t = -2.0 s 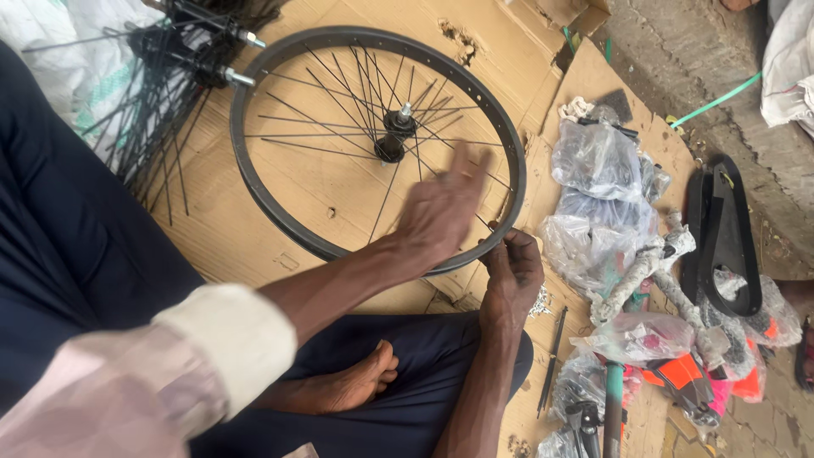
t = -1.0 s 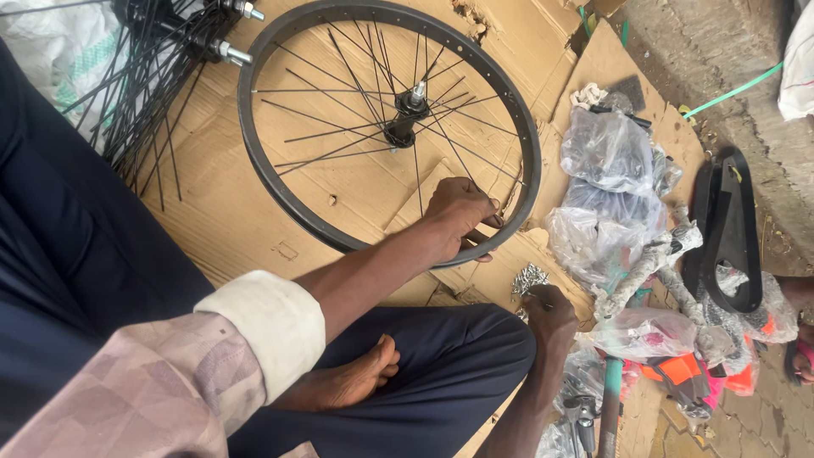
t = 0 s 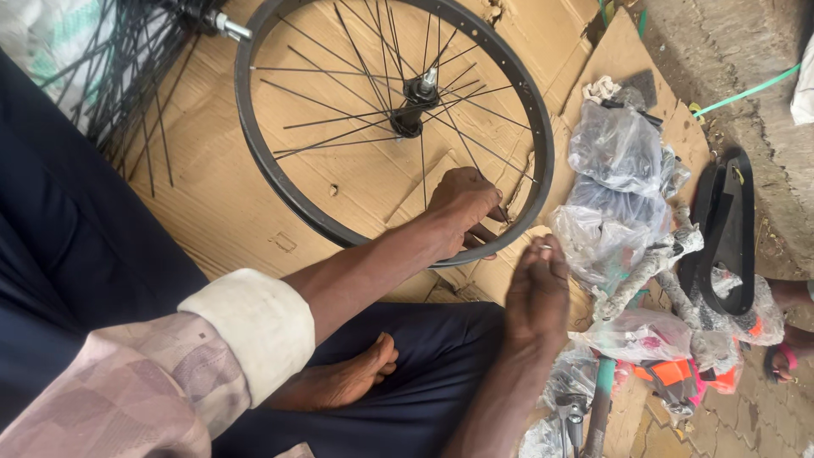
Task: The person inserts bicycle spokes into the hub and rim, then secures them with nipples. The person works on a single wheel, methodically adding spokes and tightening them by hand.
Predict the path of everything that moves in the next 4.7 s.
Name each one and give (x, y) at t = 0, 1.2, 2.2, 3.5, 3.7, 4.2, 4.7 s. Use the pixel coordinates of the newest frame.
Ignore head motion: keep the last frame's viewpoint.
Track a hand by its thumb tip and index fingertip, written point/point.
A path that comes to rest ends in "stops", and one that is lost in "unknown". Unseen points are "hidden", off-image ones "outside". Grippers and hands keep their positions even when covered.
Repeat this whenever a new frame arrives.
left hand: (501, 193)/(496, 197) (498, 196)/(495, 202) (502, 212)/(484, 218) (517, 201)/(490, 210) (507, 209)/(493, 213) (521, 206)/(503, 212) (523, 195)/(498, 201)
right hand: (545, 255)/(549, 241) (512, 238)/(525, 233) (507, 224)/(516, 219) (517, 219)/(524, 214) (514, 222)/(519, 218) (523, 220)/(526, 216) (523, 219)/(525, 217)

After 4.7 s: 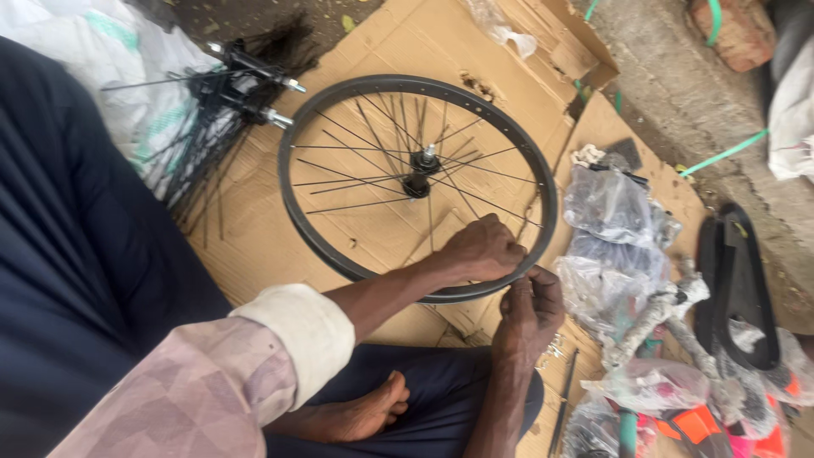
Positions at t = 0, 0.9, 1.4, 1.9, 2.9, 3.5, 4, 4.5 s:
left hand: (520, 251)/(499, 259) (360, 151)/(347, 113) (422, 211)/(429, 188) (383, 225)/(383, 205) (409, 165)/(416, 142) (434, 155)/(440, 134) (410, 181)/(416, 151) (414, 165)/(411, 173)
right hand: (519, 271)/(521, 270) (510, 279)/(512, 276) (514, 277)/(517, 274) (510, 276)/(521, 268) (510, 270)/(519, 268) (502, 278)/(496, 289) (535, 289)/(531, 283) (535, 302)/(534, 290)

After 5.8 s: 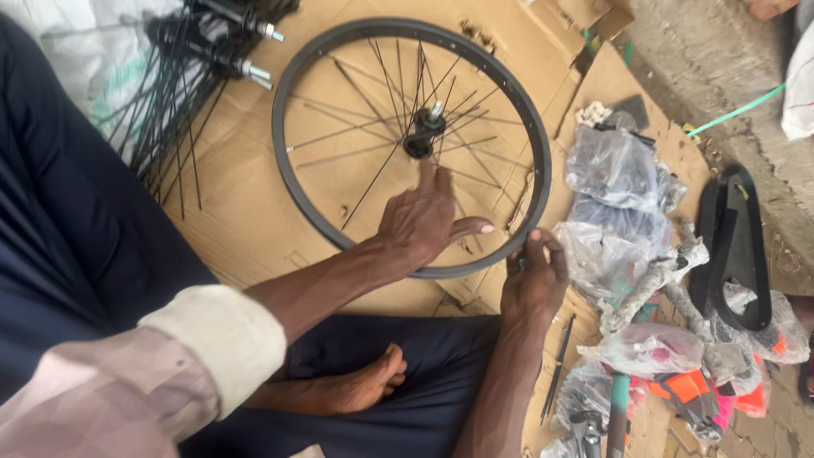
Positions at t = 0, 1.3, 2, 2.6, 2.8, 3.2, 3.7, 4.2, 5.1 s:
left hand: (487, 231)/(436, 191) (501, 242)/(510, 220) (505, 225)/(506, 218) (508, 224)/(508, 218) (505, 224)/(505, 218) (507, 224)/(506, 218) (521, 232)/(525, 215) (525, 218)/(526, 201) (513, 237)/(521, 216)
right hand: (538, 236)/(540, 236) (526, 250)/(540, 248) (519, 250)/(524, 242) (522, 248)/(524, 239) (522, 247)/(523, 238) (520, 244)/(524, 239) (518, 241)/(525, 236) (516, 238)/(524, 235) (516, 239)/(517, 237)

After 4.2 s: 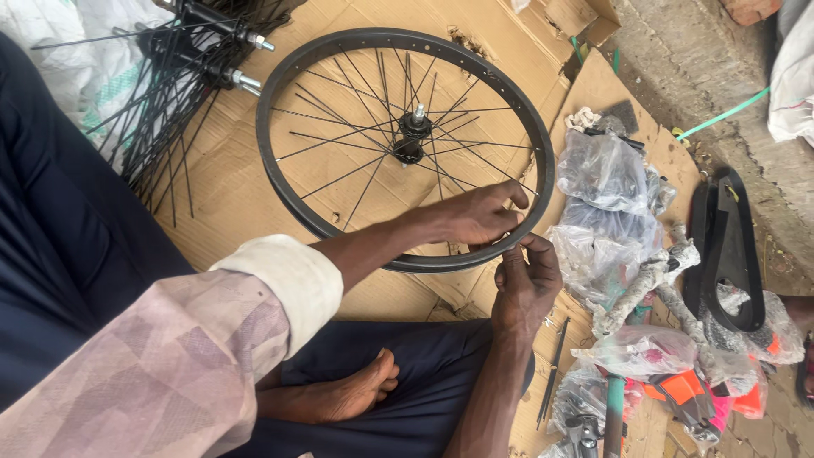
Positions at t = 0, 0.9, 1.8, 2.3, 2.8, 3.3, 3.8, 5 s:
left hand: (517, 223)/(518, 206) (506, 241)/(513, 221) (510, 234)/(490, 240) (506, 234)/(487, 235) (468, 229)/(461, 234) (497, 218)/(486, 225) (490, 211)/(485, 221) (488, 209)/(469, 178)
right hand: (509, 242)/(516, 239) (509, 243)/(509, 242) (515, 240)/(514, 241) (515, 240)/(514, 238) (535, 248)/(532, 243) (537, 268)/(542, 255) (523, 270)/(529, 264) (503, 254)/(507, 252)

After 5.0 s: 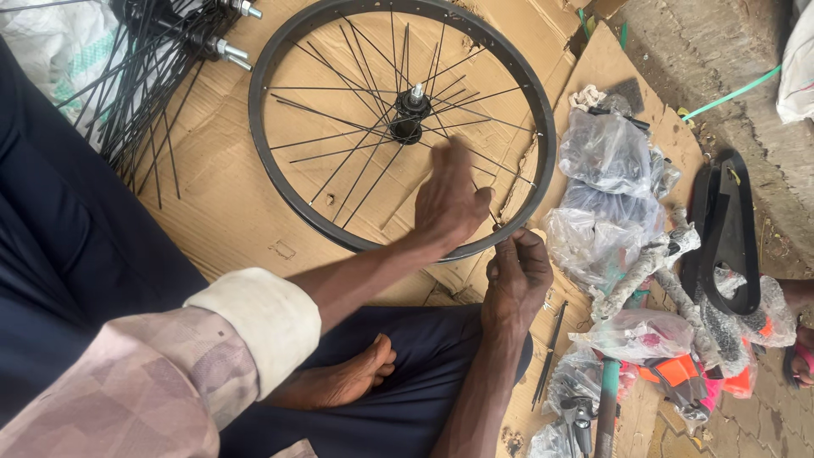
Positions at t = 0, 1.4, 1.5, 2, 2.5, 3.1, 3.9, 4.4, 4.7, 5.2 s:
left hand: (489, 190)/(469, 157) (501, 219)/(515, 195) (509, 221)/(521, 192) (504, 218)/(520, 196) (499, 220)/(511, 198) (509, 220)/(522, 191) (503, 222)/(515, 201) (494, 207)/(478, 206) (514, 210)/(500, 213) (508, 212)/(505, 218)

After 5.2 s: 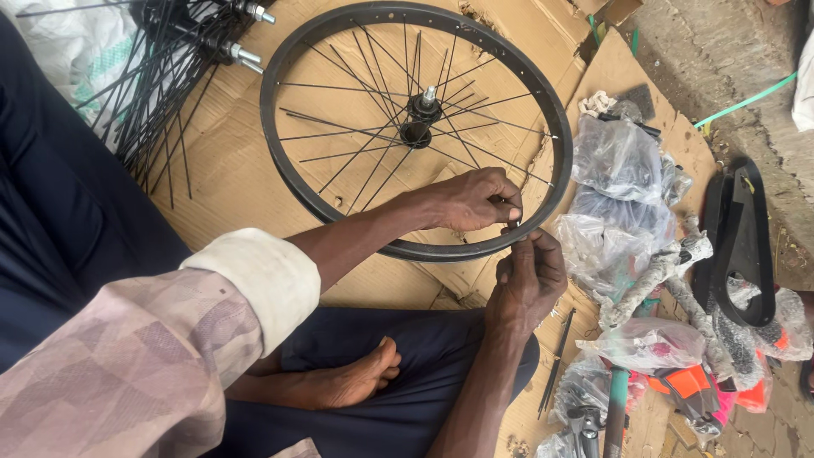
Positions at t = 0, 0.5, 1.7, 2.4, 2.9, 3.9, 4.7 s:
left hand: (517, 218)/(513, 223) (519, 224)/(506, 225) (510, 222)/(500, 227) (511, 219)/(486, 219) (506, 225)/(492, 224) (505, 226)/(497, 228) (504, 222)/(482, 221)

